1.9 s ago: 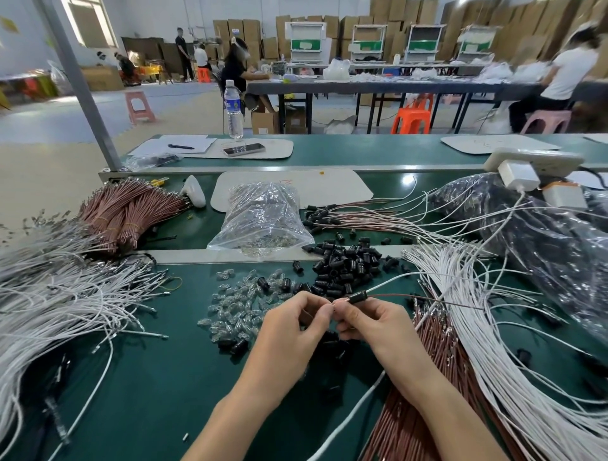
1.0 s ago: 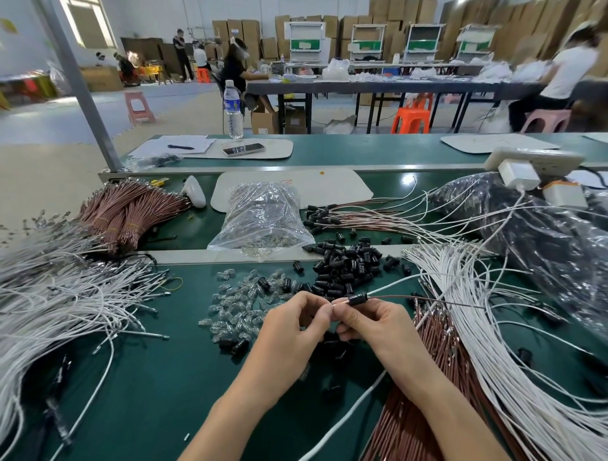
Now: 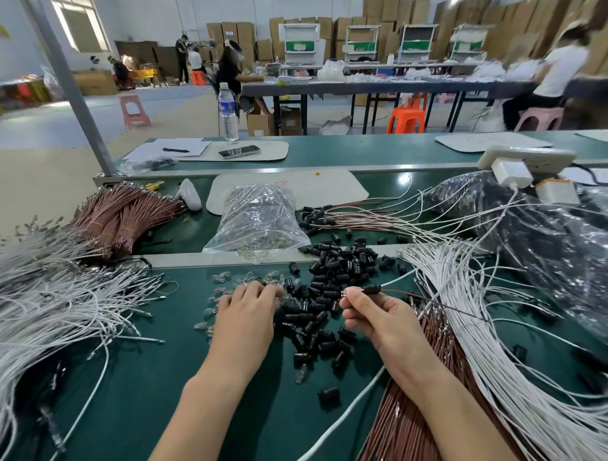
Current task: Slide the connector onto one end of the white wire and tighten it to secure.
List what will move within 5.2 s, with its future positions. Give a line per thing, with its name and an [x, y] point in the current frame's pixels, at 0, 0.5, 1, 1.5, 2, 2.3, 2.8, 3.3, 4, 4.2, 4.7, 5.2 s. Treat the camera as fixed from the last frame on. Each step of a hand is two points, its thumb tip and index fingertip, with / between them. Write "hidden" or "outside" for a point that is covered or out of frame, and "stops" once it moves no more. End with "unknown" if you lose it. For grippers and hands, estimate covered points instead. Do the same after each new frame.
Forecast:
black connector with white and brown wires: [372, 290] [368, 292] [366, 292] [363, 294] [365, 294] [363, 297] [362, 300] [350, 293] [337, 301] [335, 298] [340, 297] [331, 303]
left hand: [273, 294]/[279, 285] [320, 294]/[320, 286] [326, 299]/[327, 299] [325, 302]/[326, 301] [333, 306]/[334, 296] [331, 313]/[330, 301] [332, 316]/[332, 299] [324, 309]/[323, 299] [327, 311]/[328, 300] [323, 308]/[327, 295] [327, 313]/[328, 298] [325, 314]/[328, 297]
right hand: [350, 289]/[338, 295] [346, 292]/[334, 299] [345, 292]/[331, 297] [342, 294]/[330, 295] [345, 297]/[331, 297] [341, 301]/[330, 305] [341, 303]/[329, 312] [358, 282]/[332, 287] [343, 288]/[319, 305] [342, 290]/[321, 294] [345, 292]/[328, 298] [337, 301]/[324, 309]

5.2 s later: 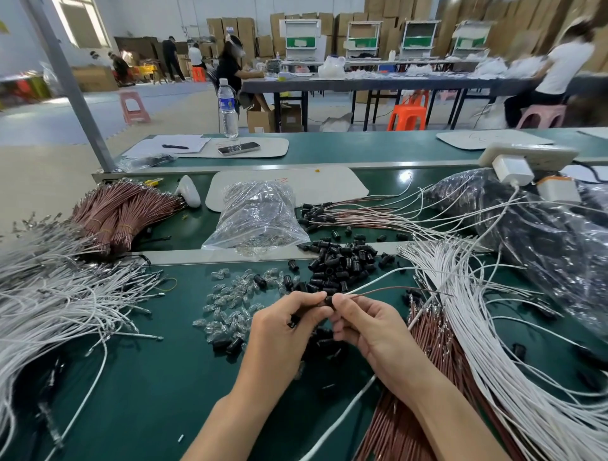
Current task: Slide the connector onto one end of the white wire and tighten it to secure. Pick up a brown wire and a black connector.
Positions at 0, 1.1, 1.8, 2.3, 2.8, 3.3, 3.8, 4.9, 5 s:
black connector with white and brown wires: [330, 300] [315, 299] [312, 298] [276, 272] [302, 160] [332, 203] [332, 203] hidden hidden
left hand: [324, 311]/[328, 294] [319, 300]/[317, 296] [314, 293]/[313, 318] [265, 267]/[274, 272] [295, 157]/[296, 162] [381, 277]/[368, 288] [418, 302]/[400, 299] [267, 235]/[274, 240] [243, 256]/[248, 254]
right hand: [336, 298]/[323, 306] [337, 296]/[332, 298] [336, 297]/[330, 301] [370, 277]/[360, 267] [408, 133]/[398, 150] [430, 231]/[417, 230] [419, 252]/[406, 245] [380, 258]/[370, 251] [359, 278]/[349, 270]

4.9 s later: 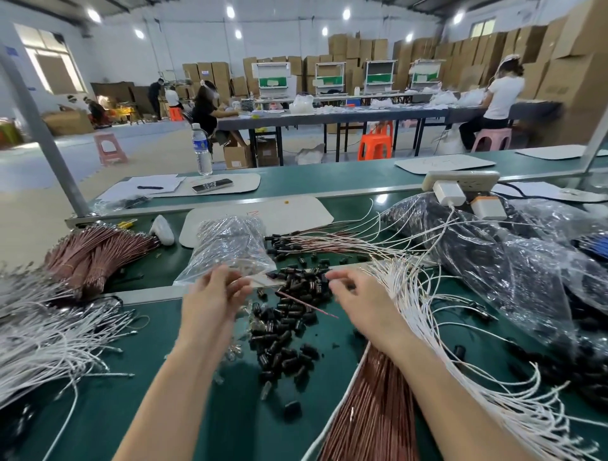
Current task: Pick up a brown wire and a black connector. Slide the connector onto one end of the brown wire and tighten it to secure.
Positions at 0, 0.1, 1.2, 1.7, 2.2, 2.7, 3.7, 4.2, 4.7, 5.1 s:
brown wire: [304, 303] [299, 303] [247, 305] [241, 306] [296, 307] [314, 299] [445, 275] [438, 274] [390, 273] [375, 278]
black connector: hidden hidden [306, 298] [301, 300] [284, 308] [282, 311] [424, 277] [413, 272] [363, 276] [345, 286]
white wire: hidden hidden hidden hidden hidden hidden hidden [339, 235] [248, 321] [221, 327]
left hand: [229, 267]/[236, 271] [207, 288]/[212, 286] [191, 313]/[195, 304] [190, 313]/[194, 305] [224, 311]/[229, 307] [261, 322]/[268, 317] [375, 296]/[374, 307] [324, 207]/[328, 223] [159, 297]/[153, 312] [291, 301]/[283, 292]
right hand: [332, 279]/[323, 274] [317, 299]/[309, 293] [311, 303]/[304, 291] [304, 307]/[301, 291] [289, 316]/[284, 299] [287, 316]/[279, 300] [427, 277]/[424, 266] [415, 275]/[412, 263] [367, 278]/[366, 263] [347, 290]/[345, 274]

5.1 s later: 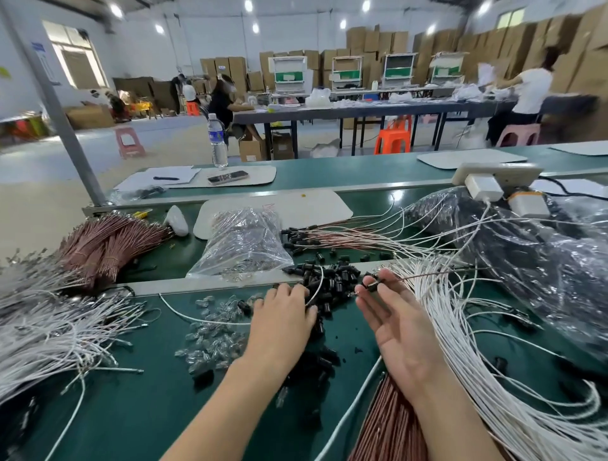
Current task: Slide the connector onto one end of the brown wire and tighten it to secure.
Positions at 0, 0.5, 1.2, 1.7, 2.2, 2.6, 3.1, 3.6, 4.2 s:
brown wire: [409, 278] [386, 281] [357, 275] [385, 285] [383, 281] [377, 280] [378, 282] [370, 284] [361, 287]
black connector: [373, 285] [362, 295] [339, 311] [345, 305] [354, 295] [354, 298] [351, 301] [342, 304] [333, 307]
white wire: [237, 324] [243, 331] [243, 331] [244, 338] [238, 337] [238, 338] [239, 338] [234, 340] [230, 344]
left hand: [312, 299]/[303, 289] [302, 327]/[308, 321] [303, 325]/[310, 322] [306, 325]/[309, 322] [297, 322]/[304, 318] [297, 324]/[305, 318] [299, 324]/[307, 318] [301, 327]/[301, 324] [308, 330]/[303, 333]
right hand: [376, 289]/[373, 272] [363, 294]/[356, 283] [338, 299]/[330, 298] [348, 295]/[344, 290] [361, 297]/[348, 281] [357, 296]/[345, 277] [353, 298]/[342, 285] [346, 302]/[336, 286] [339, 306]/[331, 285]

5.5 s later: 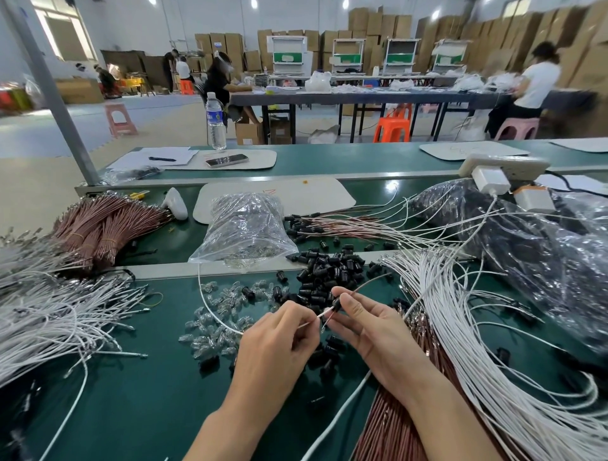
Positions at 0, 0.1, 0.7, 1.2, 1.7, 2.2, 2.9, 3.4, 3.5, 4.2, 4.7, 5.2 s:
brown wire: [365, 283] [364, 284] [357, 288] [355, 289] [360, 304] [340, 280] [349, 275] [355, 276] [354, 278] [354, 280] [356, 281] [381, 274]
black connector: [337, 304] [337, 305] [330, 310] [325, 313] [324, 315] [346, 324] hidden hidden hidden hidden hidden [357, 297]
white wire: [240, 333] [240, 333] [240, 338] [239, 342] [241, 343] [239, 341] [241, 343] [239, 331] [237, 331] [236, 341] [221, 358] [223, 358]
left hand: [316, 328]/[313, 328] [315, 328]/[312, 328] [321, 327]/[318, 319] [321, 322]/[309, 327] [321, 333]/[313, 329] [313, 315]/[309, 315] [317, 317]/[315, 317] [313, 316]/[308, 313] [311, 317]/[306, 315] [316, 320]/[314, 320] stops
right hand: [340, 298]/[327, 292] [340, 299]/[327, 292] [333, 301]/[322, 294] [329, 309]/[319, 301] [330, 315]/[322, 305] [333, 310]/[320, 304] [330, 303]/[323, 303] [333, 301]/[328, 309] [332, 303]/[328, 312] [331, 303]/[327, 311] [332, 298]/[330, 308] [359, 289]/[346, 272]

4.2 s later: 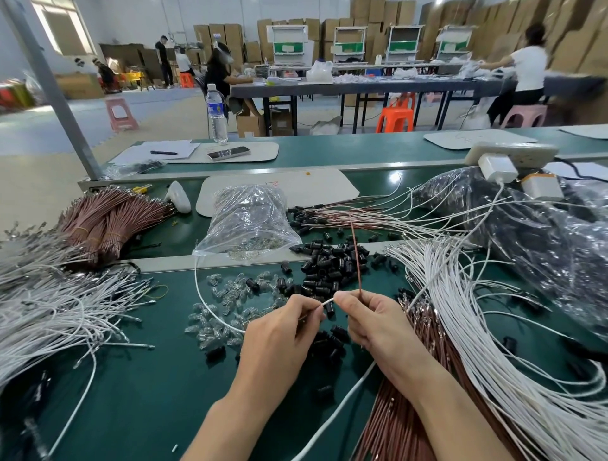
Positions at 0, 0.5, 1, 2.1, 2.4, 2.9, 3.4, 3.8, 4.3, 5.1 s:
brown wire: [359, 270] [361, 271] [387, 264] [368, 284] [368, 289] [368, 289] [366, 288] [377, 285] [357, 281] [378, 290]
black connector: hidden hidden [362, 287] [333, 296] [329, 299] [329, 300] [323, 303] [326, 301] [289, 286] [321, 296]
white wire: [242, 331] [228, 348] [230, 348] [230, 347] [228, 346] [230, 343] [229, 343] [233, 342] [348, 270] [370, 257]
left hand: [322, 309]/[319, 310] [325, 311]/[318, 310] [322, 312]/[319, 310] [321, 308]/[318, 307] [317, 305]/[315, 303] [318, 307]/[315, 306] [322, 311]/[323, 299] [325, 307]/[326, 295] [283, 292]/[284, 278] [317, 305]/[323, 292]
right hand: [336, 293]/[332, 301] [337, 288]/[335, 298] [364, 279]/[350, 262] [340, 291]/[329, 282] [334, 295]/[324, 286] [336, 296]/[327, 283] [332, 297]/[324, 291] [338, 287]/[331, 288] [427, 256]/[417, 267] [336, 279]/[321, 272]

